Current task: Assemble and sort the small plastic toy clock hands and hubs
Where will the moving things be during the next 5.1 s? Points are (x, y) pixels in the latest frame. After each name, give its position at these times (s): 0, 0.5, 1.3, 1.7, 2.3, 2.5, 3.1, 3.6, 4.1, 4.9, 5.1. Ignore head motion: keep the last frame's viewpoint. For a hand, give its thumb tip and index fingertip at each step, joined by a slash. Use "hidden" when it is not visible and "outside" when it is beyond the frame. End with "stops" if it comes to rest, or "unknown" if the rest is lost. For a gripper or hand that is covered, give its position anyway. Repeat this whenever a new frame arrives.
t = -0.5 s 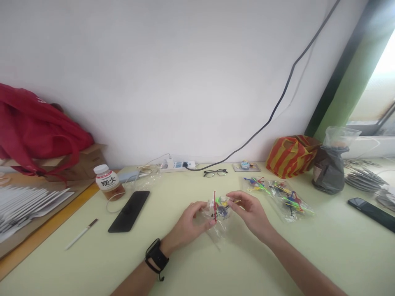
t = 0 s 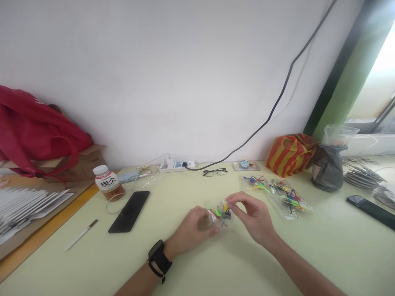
clear plastic bag: (220, 215) (216, 210) (220, 207) (222, 204) (236, 192) (237, 189) (264, 158) stops
black clock hand: hidden hidden hidden hidden (218, 223) (218, 224) (214, 218) (205, 214) (187, 206) (188, 205) (192, 198)
black round hub: hidden hidden hidden hidden hidden hidden (214, 215) (207, 210) (188, 201) (191, 197) (190, 198)
green clock hand: (218, 212) (218, 210) (214, 225) stops
blue clock hand: hidden hidden (226, 220) (226, 220) (226, 220) (226, 220) (226, 220) (225, 220) (225, 222) (225, 228) (225, 228)
left hand: (218, 229)/(217, 221) (219, 231)/(216, 214) (216, 243)/(220, 211) (213, 214)/(216, 220) (216, 226)/(216, 218) (215, 225)/(216, 217) (208, 214)/(210, 210) (201, 203)/(200, 199) (188, 191)/(186, 187) (195, 202)/(194, 198) (194, 201)/(191, 200)
right hand: (231, 205)/(229, 202) (231, 205)/(226, 205) (235, 199)/(231, 197) (234, 197)/(233, 193) (254, 184)/(252, 184) (250, 186)/(248, 185) (252, 181)/(250, 179) (223, 224)/(215, 212) (208, 215)/(204, 212) (192, 199)/(190, 196) (195, 197)/(190, 197)

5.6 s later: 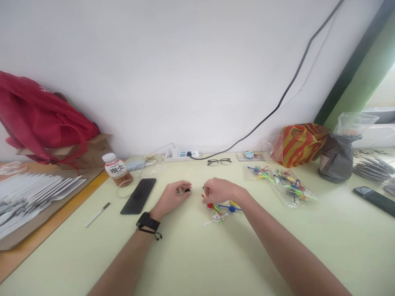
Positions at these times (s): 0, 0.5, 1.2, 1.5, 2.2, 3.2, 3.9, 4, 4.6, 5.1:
red clock hand: (211, 206) (201, 187) (210, 188) (213, 191) (218, 198) stops
red round hub: (210, 206) (200, 187) (201, 195) hidden hidden (197, 189) stops
green clock hand: (217, 210) (217, 210) (217, 210) (219, 211) (199, 182) (209, 184) (215, 190) hidden hidden hidden
green round hub: (223, 212) (223, 212) (223, 212) (214, 201) (198, 181) (193, 200) (189, 196) stops
white clock hand: (214, 220) (214, 220) (214, 220) (214, 220) (214, 220) (214, 220) (199, 223) (192, 208) (193, 180) (202, 180)
white round hub: (216, 217) (216, 217) (216, 217) (216, 217) (216, 217) (216, 217) (201, 214) (199, 205) (194, 182) (200, 195)
left hand: (192, 193)/(193, 187) (192, 185)/(194, 180) (202, 198)/(204, 196) (198, 193)/(202, 191) (196, 183)/(194, 177) (196, 202)/(197, 200) (191, 191)/(192, 185) (187, 183)/(189, 181) (197, 185)/(196, 181) (202, 197)/(200, 199)
right hand: (208, 202)/(209, 198) (202, 187)/(201, 187) (212, 190)/(211, 187) (215, 207)/(213, 202) (197, 181)/(198, 181) (208, 187)/(207, 185) (203, 225)/(201, 219) (197, 212)/(198, 211) (195, 181)/(197, 183) (204, 185)/(201, 183)

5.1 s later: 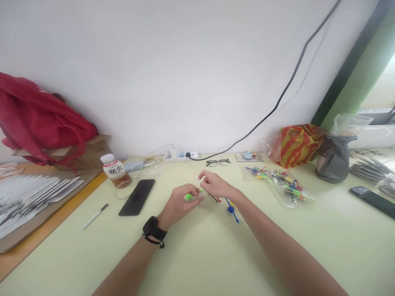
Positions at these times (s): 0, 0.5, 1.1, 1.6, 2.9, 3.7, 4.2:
black clock hand: (213, 196) (213, 196) (207, 206) (199, 200) (202, 198) stops
red clock hand: (217, 199) (217, 199) (208, 208) (199, 203) stops
white clock hand: (201, 181) (204, 194) (203, 199) hidden hidden (202, 195) (202, 195)
blue clock hand: (232, 210) (232, 210) (232, 210) (232, 210) (202, 179) (210, 178) (208, 198)
blue round hub: (231, 210) (231, 210) (231, 210) (231, 210) (198, 183) (196, 201) (187, 201)
left hand: (201, 198)/(199, 200) (199, 199)/(202, 192) (198, 196)/(201, 193) (198, 197)/(201, 190) (199, 191)/(198, 182) (199, 205)/(195, 206) (192, 204)/(193, 195)
right hand: (203, 186)/(200, 183) (207, 189)/(208, 186) (200, 199)/(199, 192) (202, 189)/(202, 184) (201, 186)/(202, 189) (208, 187)/(207, 184) (203, 192)/(201, 186)

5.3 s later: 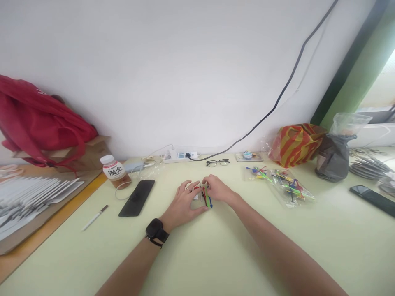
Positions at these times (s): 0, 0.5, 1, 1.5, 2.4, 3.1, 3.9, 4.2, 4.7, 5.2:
clear plastic bag: (256, 173) (256, 173) (256, 173) (256, 173) (256, 173) (256, 173) (236, 186) (232, 186) (231, 181) (231, 172)
yellow clock hand: hidden hidden (232, 199) (200, 181) (207, 199) hidden hidden hidden hidden hidden
yellow round hub: hidden hidden (233, 199) (198, 183) (193, 204) stops
red clock hand: hidden hidden hidden hidden hidden hidden (239, 181) (237, 183) (227, 175) (225, 180)
blue clock hand: hidden hidden hidden hidden hidden hidden (232, 185) (230, 185) (225, 189) (225, 191)
blue round hub: hidden hidden hidden hidden hidden hidden (235, 185) (232, 184) (227, 186) (225, 192)
green clock hand with hub: hidden hidden hidden hidden hidden hidden (243, 185) (240, 185) (236, 184) (235, 190)
left hand: (207, 209)/(206, 190) (207, 209)/(209, 198) (206, 206)/(208, 197) (199, 192)/(201, 191) (202, 204)/(203, 188) (202, 203)/(202, 185) (206, 207)/(205, 202) (199, 196)/(199, 185) (198, 194)/(201, 186) (203, 201)/(205, 191)
right hand: (208, 190)/(202, 186) (210, 186)/(202, 182) (233, 204)/(232, 199) (199, 188)/(200, 189) (212, 199)/(207, 199) (220, 182)/(222, 178) (240, 176)/(244, 174) (240, 181)/(243, 182) (234, 173)/(235, 172) (232, 165)/(231, 162)

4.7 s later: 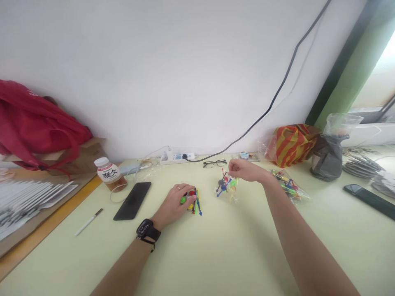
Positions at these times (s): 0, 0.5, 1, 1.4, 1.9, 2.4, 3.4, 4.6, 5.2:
clear plastic bag: (227, 183) (226, 174) (254, 163) (263, 157) (265, 155) (263, 149) stops
black clock hand: (220, 184) (217, 182) (217, 182) (217, 182) (217, 182) (218, 183) (215, 184) (206, 178) (214, 191)
black round hub: hidden (217, 182) (217, 182) (217, 182) (217, 182) (215, 181) (211, 182) (205, 176) (205, 191)
blue clock hand: (222, 190) (221, 193) (221, 193) (221, 193) (221, 193) (221, 193) (245, 195) (239, 195) (239, 195)
blue round hub: (223, 187) (221, 194) (221, 194) (221, 194) (221, 194) (221, 194) (242, 193) hidden hidden
green clock hand with hub: (233, 185) (231, 191) (231, 191) (231, 191) (231, 191) (231, 191) (251, 190) hidden hidden
yellow clock hand with hub: (233, 193) (236, 194) (236, 194) (236, 194) (236, 194) (236, 194) (255, 191) hidden (251, 190)
left hand: (194, 196)/(197, 188) (200, 203)/(202, 193) (200, 204)/(201, 195) (199, 201)/(202, 190) (210, 175)/(215, 169) (216, 185)/(218, 186) (216, 190)/(217, 187) (209, 179)/(206, 180) (206, 196)/(208, 194)
right hand: (230, 175)/(231, 173) (228, 166)/(227, 164) (262, 153)/(265, 155) (264, 158)/(270, 158) (261, 170)/(261, 167) (243, 160)/(243, 158) (235, 191)/(230, 181) (206, 180)/(206, 178) (215, 193)/(213, 188)

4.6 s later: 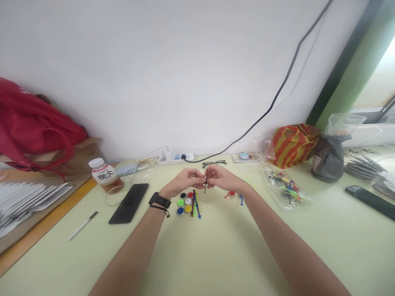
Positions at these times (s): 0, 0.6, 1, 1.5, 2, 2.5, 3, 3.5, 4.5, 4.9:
black clock hand: (206, 181) (214, 194) stops
black round hub: (204, 178) (205, 194) (203, 194) stops
red clock hand: (230, 195) (230, 195) (231, 196) (216, 173) (211, 178) (213, 180) (213, 180) (224, 196) stops
red round hub: (231, 193) (231, 191) (231, 190) (216, 173) (211, 178) (212, 180) (211, 181) (209, 195) stops
blue clock hand: (242, 200) (242, 200) (242, 200) (242, 200) (242, 200) (242, 200) (242, 200) (240, 196) (211, 174) (216, 171)
blue round hub: hidden hidden (242, 195) (242, 195) (242, 195) (242, 195) (242, 195) (242, 194) (212, 173) (206, 183)
left hand: (209, 180)/(205, 181) (206, 199)/(208, 196) (205, 200)/(205, 194) (213, 179)/(213, 175) (214, 186)/(211, 186) (213, 185)/(213, 186) (215, 192)/(212, 192) (209, 198)/(209, 193) (216, 178)/(216, 174) (215, 193)/(213, 192)
right hand: (205, 182)/(206, 179) (214, 195)/(213, 189) (238, 198)/(232, 194) (217, 178)/(217, 176) (214, 184)/(213, 181) (216, 187)/(212, 181) (216, 186)/(216, 183) (245, 191)/(237, 188) (211, 177)/(215, 175) (219, 179)/(217, 179)

